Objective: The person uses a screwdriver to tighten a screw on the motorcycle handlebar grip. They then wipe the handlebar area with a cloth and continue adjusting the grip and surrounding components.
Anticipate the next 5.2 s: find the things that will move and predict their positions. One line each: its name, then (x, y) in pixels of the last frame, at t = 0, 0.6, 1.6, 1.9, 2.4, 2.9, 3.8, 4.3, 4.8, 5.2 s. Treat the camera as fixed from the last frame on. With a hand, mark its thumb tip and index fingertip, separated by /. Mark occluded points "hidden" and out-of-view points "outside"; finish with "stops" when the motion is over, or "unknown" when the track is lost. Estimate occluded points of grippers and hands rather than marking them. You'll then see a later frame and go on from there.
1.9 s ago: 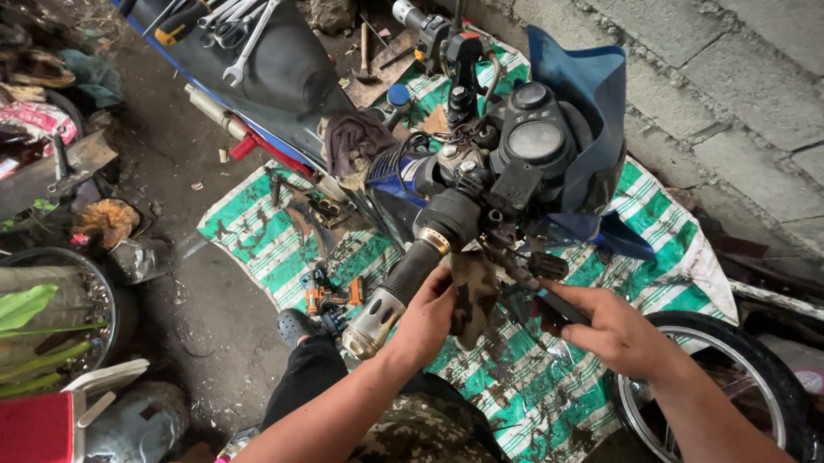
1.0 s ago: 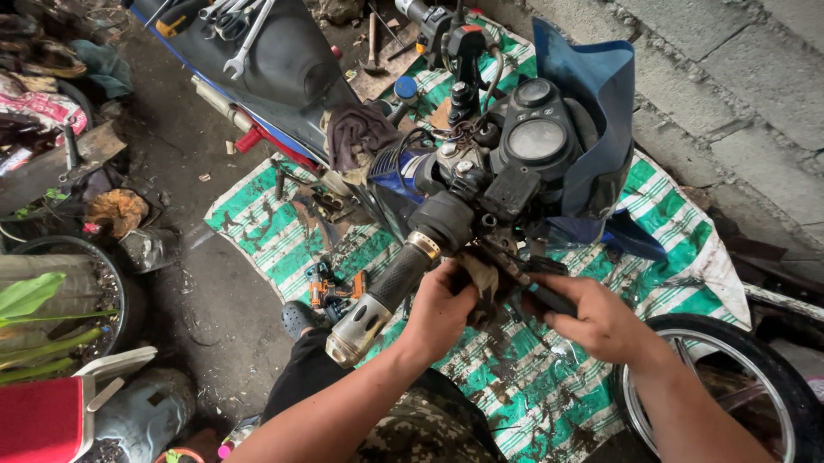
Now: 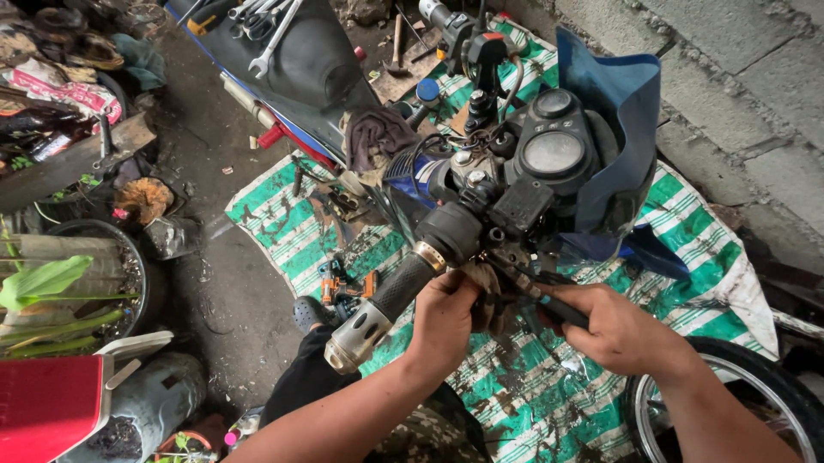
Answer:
black-handled long-nose pliers: (545, 300) (544, 298) (548, 312) (546, 310) (546, 305) (539, 309) (545, 303) (557, 294) (566, 286) (566, 274)
left hand: (489, 263)/(499, 292) (487, 274)/(494, 288) (485, 291)/(488, 297) (480, 292)/(487, 292) (481, 280)/(487, 297) (475, 284)/(483, 295) (481, 284)/(491, 294) (481, 279)/(496, 278) (479, 272)/(494, 263) (482, 278)/(492, 284)
right hand: (565, 326)/(550, 340) (566, 328)/(555, 343) (556, 342)/(543, 347) (555, 336)/(534, 336) (562, 327)/(545, 338) (556, 332)/(522, 310) (571, 336)/(546, 333) (584, 320)/(547, 301) (613, 326)/(612, 323) (616, 311)/(612, 311)

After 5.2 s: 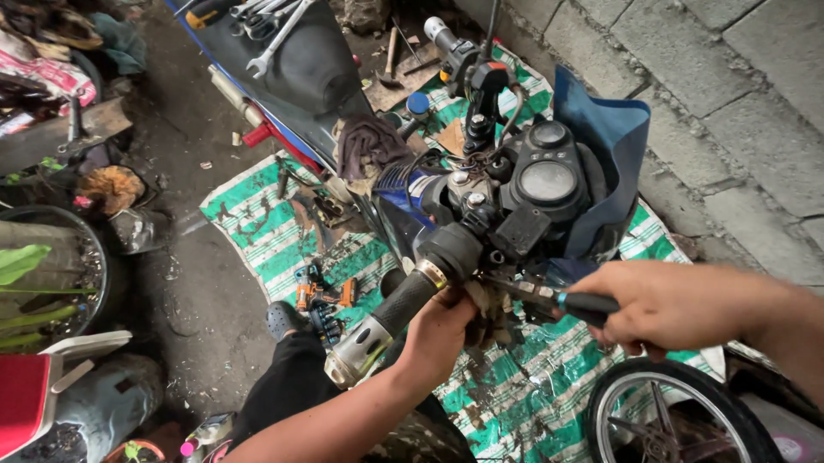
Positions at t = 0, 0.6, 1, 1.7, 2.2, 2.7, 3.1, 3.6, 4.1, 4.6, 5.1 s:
black-handled long-nose pliers: (563, 300) (565, 270) (571, 290) (513, 375) (415, 404) (397, 394) (385, 381) (409, 383) (440, 355) (429, 358) (425, 350)
camouflage rag: (485, 310) (486, 311) (479, 313) (429, 338) (334, 283) (328, 316) (327, 383) (324, 378) (312, 334) (324, 361) (321, 359)
left hand: (476, 297)/(485, 303) (474, 294)/(488, 302) (479, 291)/(492, 317) (417, 328)/(422, 325) (345, 304)/(332, 277) (337, 363)/(343, 279) (328, 380)/(358, 306) (335, 363)/(363, 319) (332, 370)/(360, 325) (320, 351)/(348, 307) (322, 355)/(350, 307)
right hand: (608, 338)/(604, 337) (627, 291)/(625, 300) (629, 307)/(577, 319) (510, 425)/(494, 397) (407, 430)/(413, 390) (395, 422)/(399, 375) (384, 408)/(385, 365) (409, 418)/(416, 364) (433, 396)/(429, 336) (425, 396)/(417, 335) (428, 375)/(409, 327)

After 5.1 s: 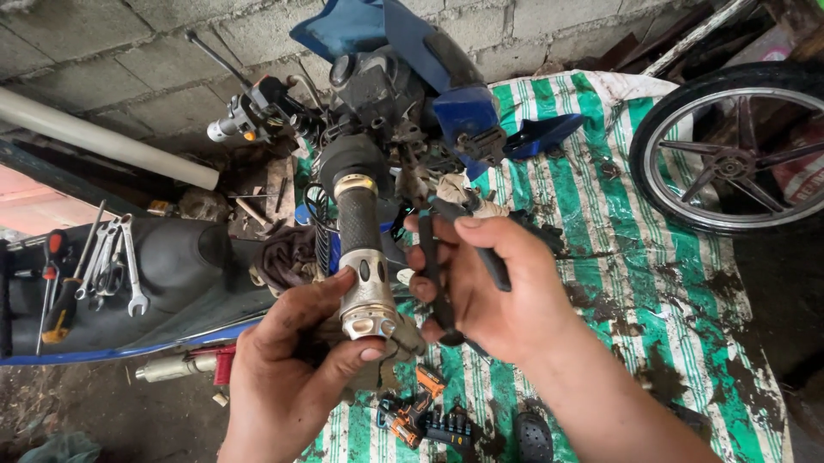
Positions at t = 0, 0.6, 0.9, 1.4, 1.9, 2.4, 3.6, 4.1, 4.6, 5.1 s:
black-handled long-nose pliers: (436, 219) (430, 224) (430, 221) (419, 231) (413, 231) (418, 228) (414, 229) (424, 223) (417, 226) (439, 223)
camouflage rag: (384, 355) (365, 362) (375, 370) (372, 374) (331, 343) (328, 341) (327, 336) (326, 337) (327, 338) (382, 356)
left hand: (380, 351)/(347, 283) (381, 347)/(352, 281) (382, 352)/(353, 285) (384, 352)/(355, 284) (383, 352)/(355, 281) (384, 351)/(357, 282) (383, 354)/(354, 280) (383, 352)/(355, 283) (376, 356)/(349, 288) (364, 355)/(336, 288)
right hand: (463, 227)/(406, 230) (468, 236)/(398, 228) (467, 235)/(399, 225) (433, 255)/(397, 226) (418, 257)/(395, 231) (426, 251)/(402, 229) (423, 259)/(391, 231) (440, 246)/(399, 230) (447, 263)/(391, 230) (480, 262)/(409, 228)

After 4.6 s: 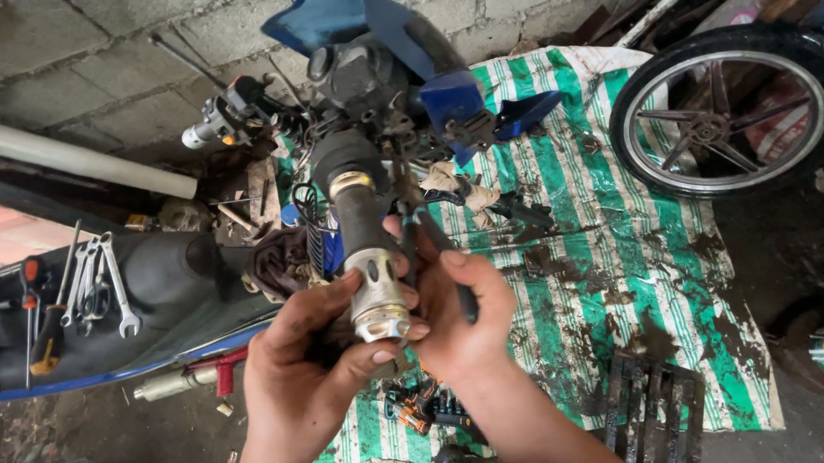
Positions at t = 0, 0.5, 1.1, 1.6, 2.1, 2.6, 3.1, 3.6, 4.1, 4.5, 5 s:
black-handled long-nose pliers: (416, 221) (438, 216) (422, 223) (415, 222) (411, 228) (414, 229) (425, 234) (413, 224) (421, 214) (416, 215) (422, 212)
camouflage rag: (337, 342) (393, 353) (390, 362) (388, 362) (329, 340) (330, 338) (359, 258) (378, 204) (346, 207) (320, 209) (321, 210)
left hand: (388, 355)/(354, 290) (375, 355)/(340, 291) (372, 357)/(337, 293) (381, 362)/(349, 294) (378, 359)/(342, 293) (380, 367)/(346, 291) (391, 151)/(318, 162) (393, 146)/(320, 153) (384, 131)/(333, 123) (348, 103)/(337, 138) (333, 105)/(327, 144)
right hand: (450, 256)/(389, 227) (484, 252)/(408, 224) (465, 247)/(389, 224) (451, 243)/(377, 220) (449, 259)/(374, 221) (457, 261)/(379, 231) (464, 271)/(399, 237) (449, 260)/(377, 223) (462, 244)/(382, 215) (454, 252)/(380, 217) (461, 248)/(384, 207)

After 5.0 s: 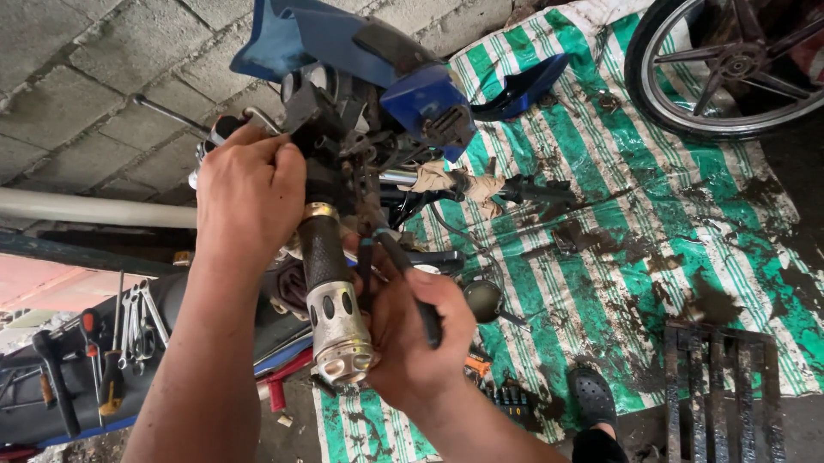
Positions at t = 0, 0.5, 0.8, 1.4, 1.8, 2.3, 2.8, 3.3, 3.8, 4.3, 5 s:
camouflage rag: (293, 247) (294, 247) (295, 247) (299, 244) (312, 247) (330, 254) stops
left hand: (281, 146)/(287, 183) (278, 145)/(286, 187) (278, 145)/(290, 184) (282, 145)/(289, 186) (289, 142)/(302, 170) (295, 142)/(307, 180) (298, 148)/(312, 181) (292, 149)/(305, 181) (292, 143)/(304, 180) (293, 145)/(307, 179) (301, 147)/(311, 179)
right hand: (419, 272)/(340, 240) (389, 271)/(346, 247) (370, 285)/(340, 249) (370, 270)/(379, 297) (374, 278)/(381, 312) (367, 274)/(360, 306) (382, 263)/(376, 281) (384, 253)/(378, 274) (385, 245)/(378, 265) (382, 256)/(374, 276) (393, 268)/(382, 281)

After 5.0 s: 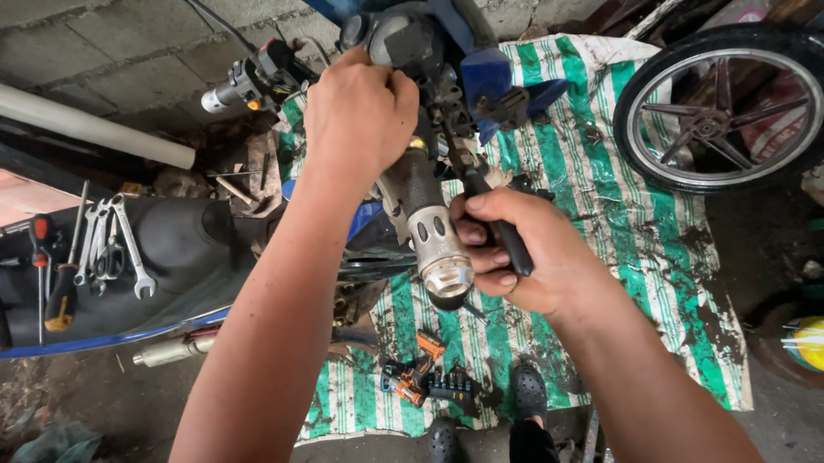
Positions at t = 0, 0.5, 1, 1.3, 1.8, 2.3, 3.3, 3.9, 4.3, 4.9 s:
black-handled long-nose pliers: (475, 184) (482, 174) (531, 352) (480, 421) (494, 411) (454, 328) (398, 285) (405, 285) (397, 315) (508, 294)
camouflage rag: (390, 195) (392, 185) (382, 291) (451, 376) (511, 382) (560, 263) (454, 147) (454, 147) (491, 222) (498, 245)
left hand: (396, 73)/(387, 110) (396, 56)/(395, 95) (377, 265)/(374, 261) (469, 356)/(465, 355) (509, 378)/(524, 359) (441, 284)/(473, 262) (446, 254)/(420, 265) (457, 258)/(429, 275) (384, 280)/(412, 286) (478, 252)/(476, 251)
right hand: (472, 208)/(459, 219) (480, 198)/(464, 213) (524, 356)/(509, 341) outside/(447, 383) (556, 371)/(520, 355) (539, 266)/(531, 270) (453, 109)/(427, 123) (443, 117)/(433, 125) (493, 203)/(473, 225) (536, 257)/(502, 258)

